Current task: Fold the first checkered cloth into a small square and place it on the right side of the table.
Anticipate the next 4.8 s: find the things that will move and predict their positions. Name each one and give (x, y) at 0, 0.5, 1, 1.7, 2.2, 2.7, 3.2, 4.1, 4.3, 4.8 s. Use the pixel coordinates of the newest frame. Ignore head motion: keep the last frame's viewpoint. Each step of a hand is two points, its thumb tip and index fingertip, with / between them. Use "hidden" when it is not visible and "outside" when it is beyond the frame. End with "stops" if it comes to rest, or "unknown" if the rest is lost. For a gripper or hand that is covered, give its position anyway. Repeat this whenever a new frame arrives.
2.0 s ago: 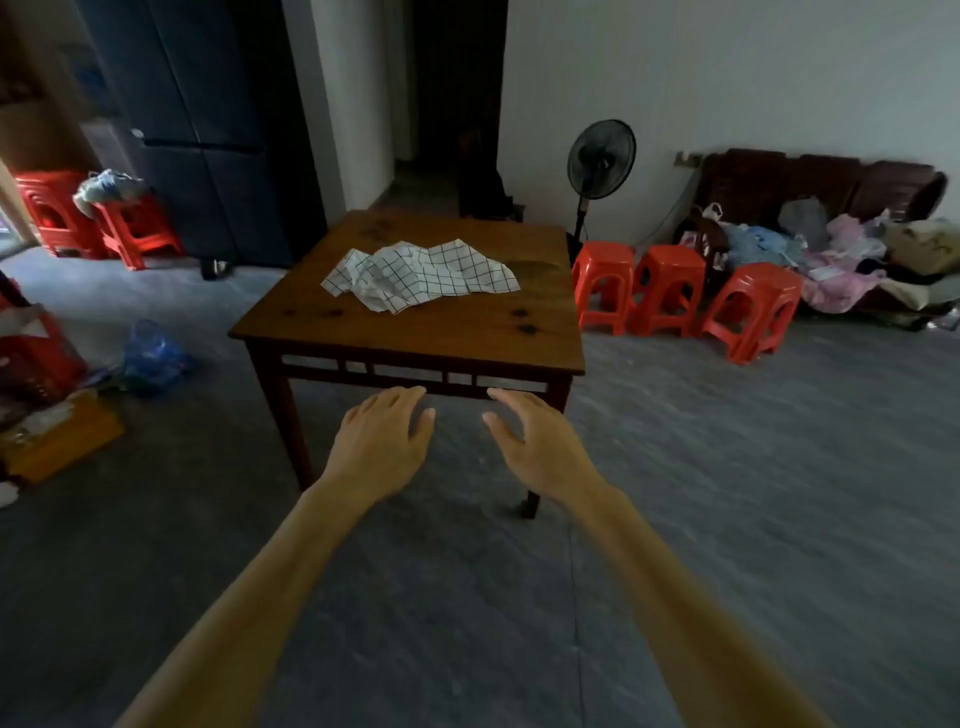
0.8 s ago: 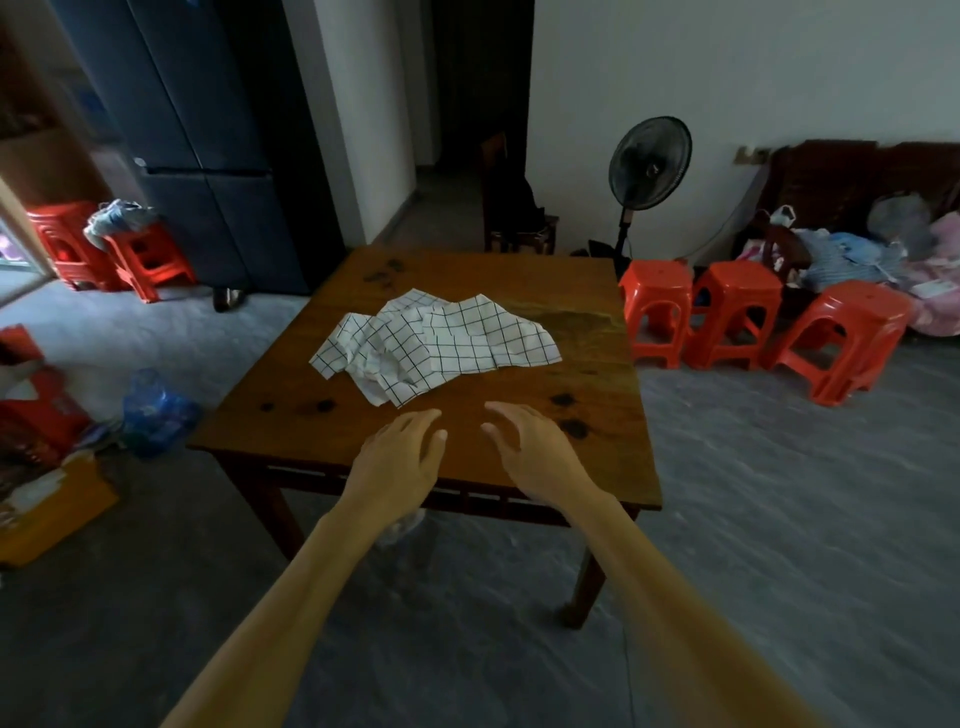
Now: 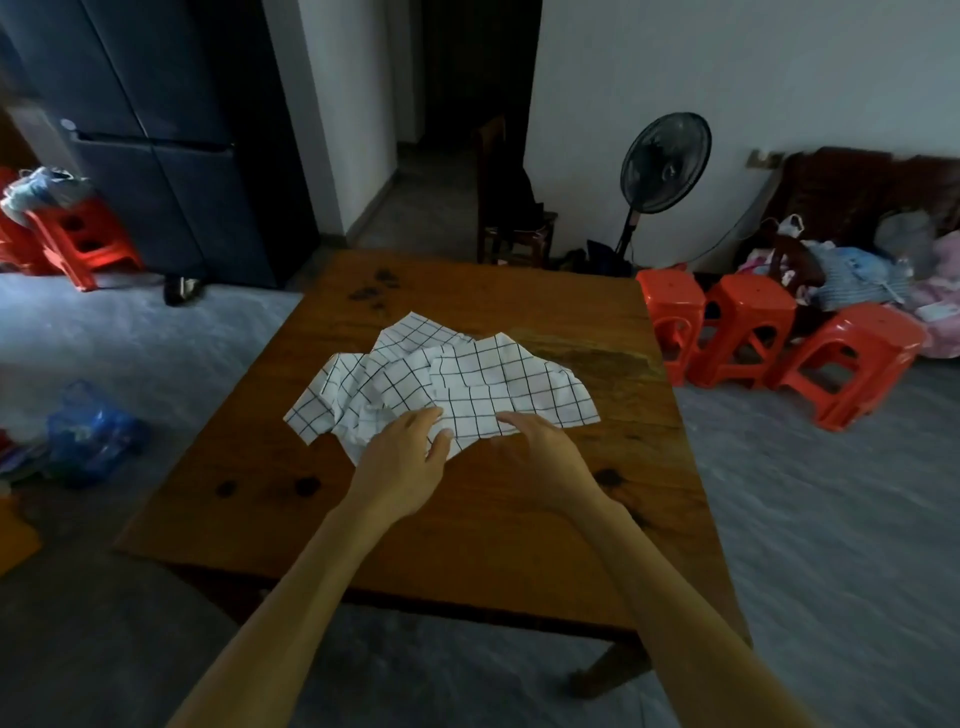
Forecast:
white checkered cloth: (498, 386) (498, 386) (498, 386) (497, 382) (482, 365) (497, 344) (470, 388) (473, 423) (470, 416) (457, 394)
left hand: (449, 425)/(442, 399) (446, 367)/(444, 355) (471, 339)/(462, 328) (472, 336)/(475, 338) (475, 321)/(472, 318) (456, 337)/(464, 331) (429, 395)/(449, 377) (443, 380)/(439, 373) (445, 369)/(449, 368) (436, 337)/(443, 328)
right hand: (495, 436)/(498, 407) (487, 374)/(492, 360) (503, 342)/(504, 335) (509, 337)/(509, 324) (500, 322)/(494, 322) (498, 314)/(506, 329) (484, 373)/(489, 365) (484, 382)/(485, 380) (480, 378)/(484, 364) (459, 347)/(460, 339)

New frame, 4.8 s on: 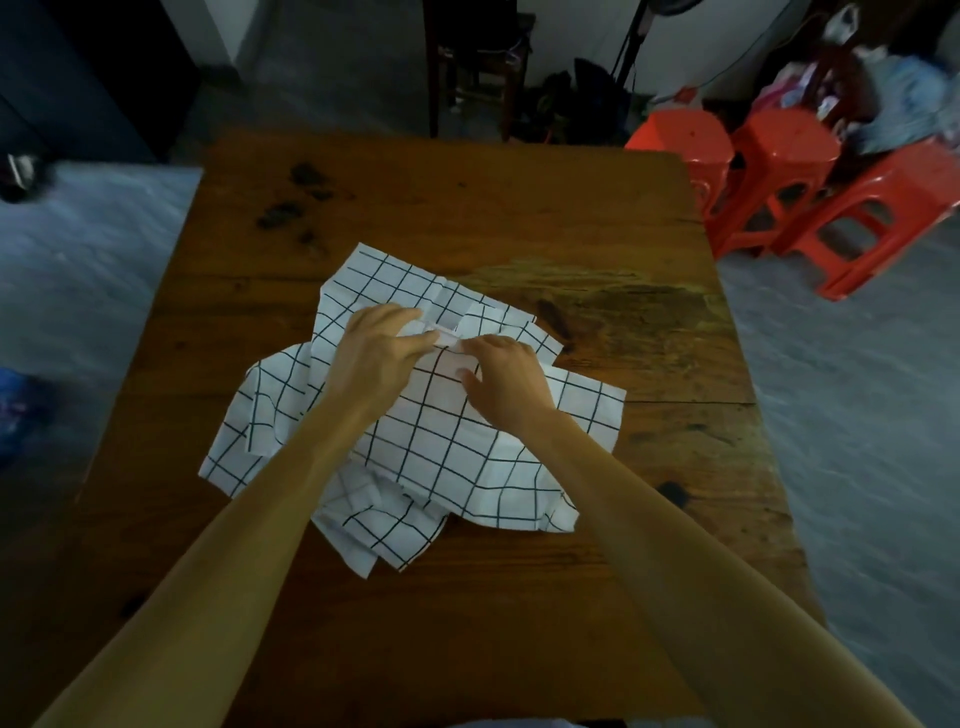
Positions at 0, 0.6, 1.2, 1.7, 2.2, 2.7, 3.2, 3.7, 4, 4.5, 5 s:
white checkered cloth: (465, 435) (491, 353) (661, 305) (792, 529) (757, 614) (698, 574) (638, 500) stops
left hand: (419, 350)/(428, 332) (419, 206)/(422, 201) (537, 124)/(555, 81) (635, 581)/(638, 536) (644, 697)/(640, 663) (596, 562)/(597, 526) (545, 440)/(543, 414) (658, 521)/(632, 472) (650, 529)/(617, 479) (684, 544)/(665, 493) (666, 524)/(641, 484)
right hand: (460, 363)/(457, 341) (589, 316)/(607, 330) (921, 217)/(914, 205) (933, 620)/(879, 569) (888, 686)/(879, 708) (819, 552)/(812, 556) (711, 420)/(712, 426) (687, 510)/(686, 467) (701, 519)/(702, 473) (711, 551)/(713, 502) (672, 519)/(665, 478)

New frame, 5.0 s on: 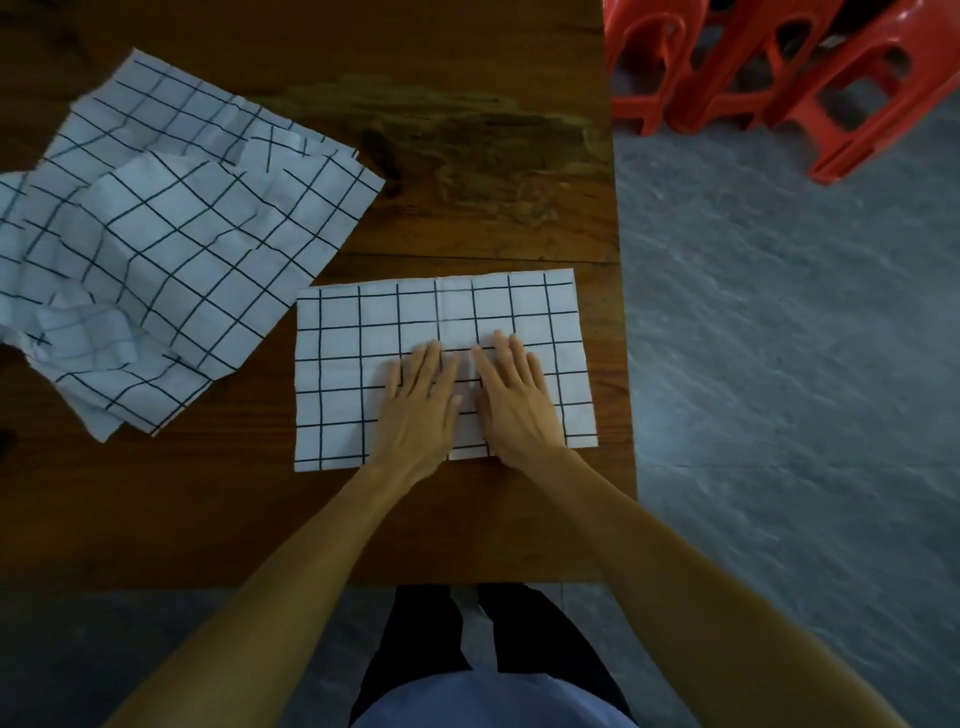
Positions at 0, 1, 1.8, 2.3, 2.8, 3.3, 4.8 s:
left hand: (461, 393)/(449, 352) (427, 377)/(408, 330) (404, 387)/(382, 340) (396, 384)/(382, 339) (396, 385)/(381, 339) (396, 386)/(382, 341) (456, 436)/(455, 426)
right hand: (476, 389)/(477, 344) (474, 382)/(485, 334) (497, 384)/(496, 340) (456, 391)/(458, 348) (403, 389)/(404, 341) (514, 381)/(520, 342) (485, 411)/(481, 398)

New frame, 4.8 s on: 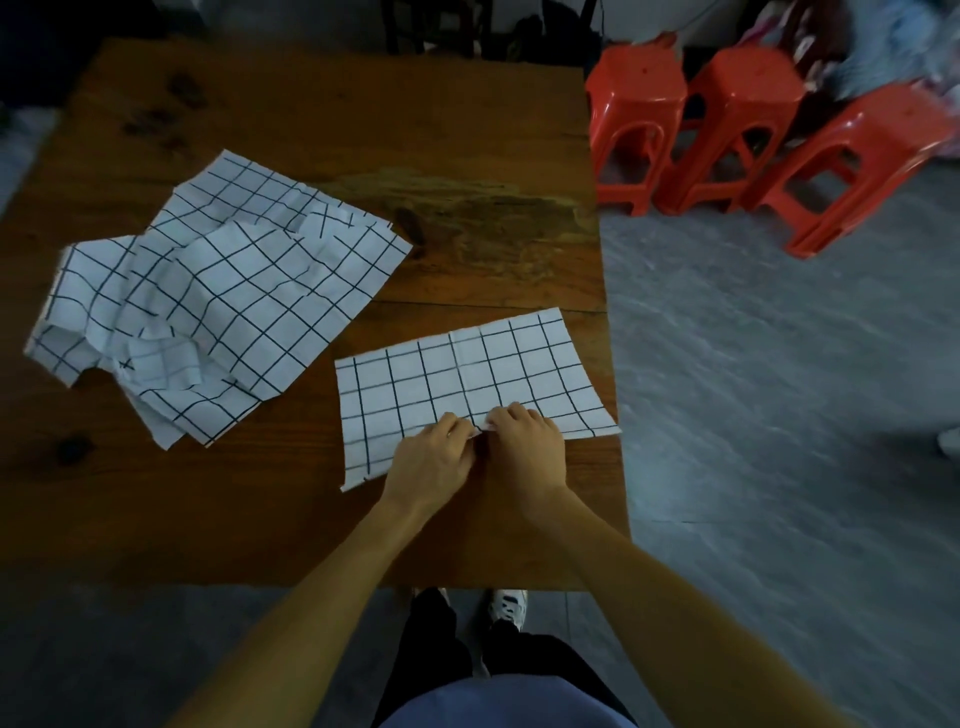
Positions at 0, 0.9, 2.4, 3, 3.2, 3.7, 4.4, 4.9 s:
white checkered cloth: (465, 387) (542, 391) (442, 316) (427, 294) (441, 282) (476, 300) (470, 319) (505, 272)
left hand: (469, 448)/(468, 438) (520, 336)/(509, 301) (435, 229)/(437, 232) (393, 210)/(393, 231) (391, 197)/(395, 214) (419, 206)/(409, 242) (456, 242)/(464, 236) (412, 291)/(414, 280)
right hand: (494, 426)/(491, 417) (558, 323)/(549, 312) (451, 224)/(464, 205) (509, 247)/(515, 253) (522, 251)/(528, 243) (565, 245)/(571, 231) (481, 206)/(478, 202) (564, 143)/(590, 205)

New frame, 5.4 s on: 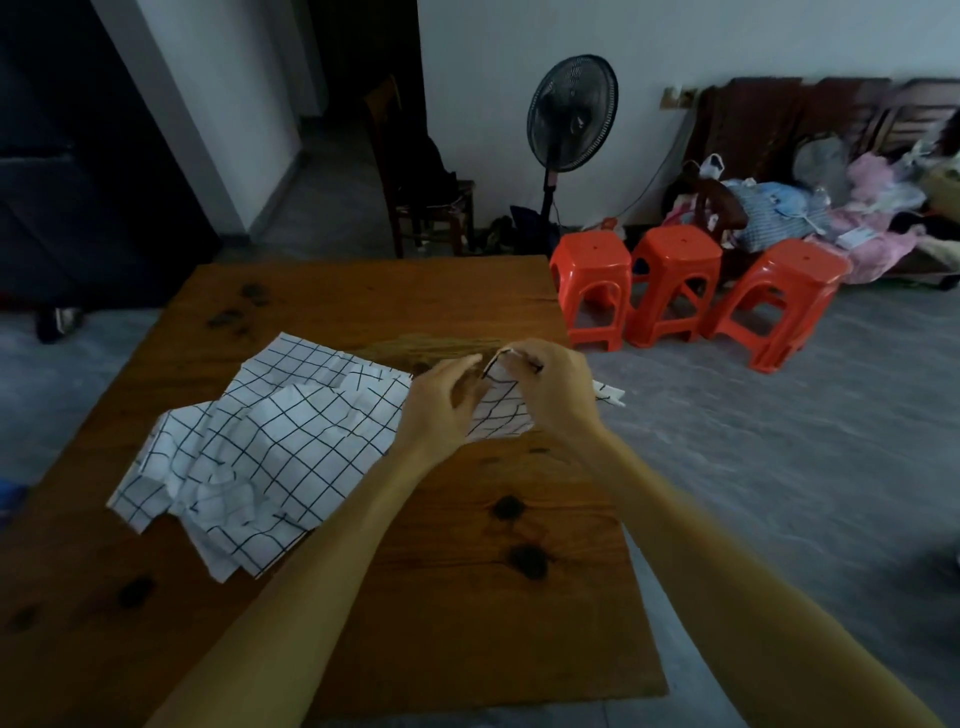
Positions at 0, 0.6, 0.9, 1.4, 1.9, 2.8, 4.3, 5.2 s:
white checkered cloth: (504, 402) (506, 402) (512, 407) (466, 446) (454, 474) (477, 453) (476, 477) (421, 423)
left hand: (487, 378)/(481, 357) (437, 430)/(441, 429) (476, 403)/(460, 370) (438, 394)/(441, 394) (420, 430)/(424, 428) (453, 447)/(441, 438) (447, 448)/(445, 444) (387, 395)/(386, 391)
right hand: (505, 354)/(503, 365) (523, 323)/(517, 337) (514, 348)/(513, 358) (513, 397)/(519, 405) (487, 424)/(493, 430) (501, 407)/(498, 409) (474, 466)/(477, 441) (446, 385)/(437, 384)

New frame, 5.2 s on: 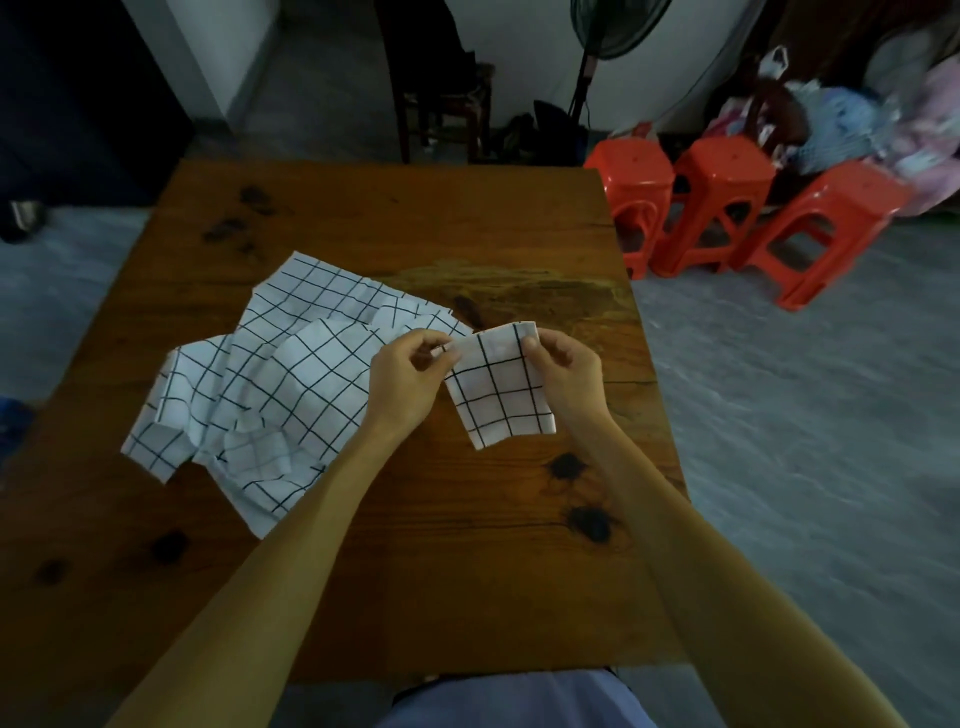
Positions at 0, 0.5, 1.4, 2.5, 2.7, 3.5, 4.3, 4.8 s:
white checkered cloth: (498, 384) (480, 395) (460, 388) (457, 378) (457, 393) (486, 430) (453, 394) (483, 409)
left hand: (456, 349)/(453, 343) (439, 354)/(434, 349) (418, 349)/(415, 331) (415, 327)/(415, 319) (414, 331)/(415, 320) (488, 329)/(488, 341) (437, 290)/(430, 301) (475, 306)/(470, 316)
right hand: (529, 339)/(518, 338) (530, 342)/(510, 342) (518, 338)/(501, 338) (528, 343)/(513, 330) (518, 344)/(496, 351) (483, 346)/(489, 374) (552, 404)/(548, 418) (514, 363)/(526, 398)

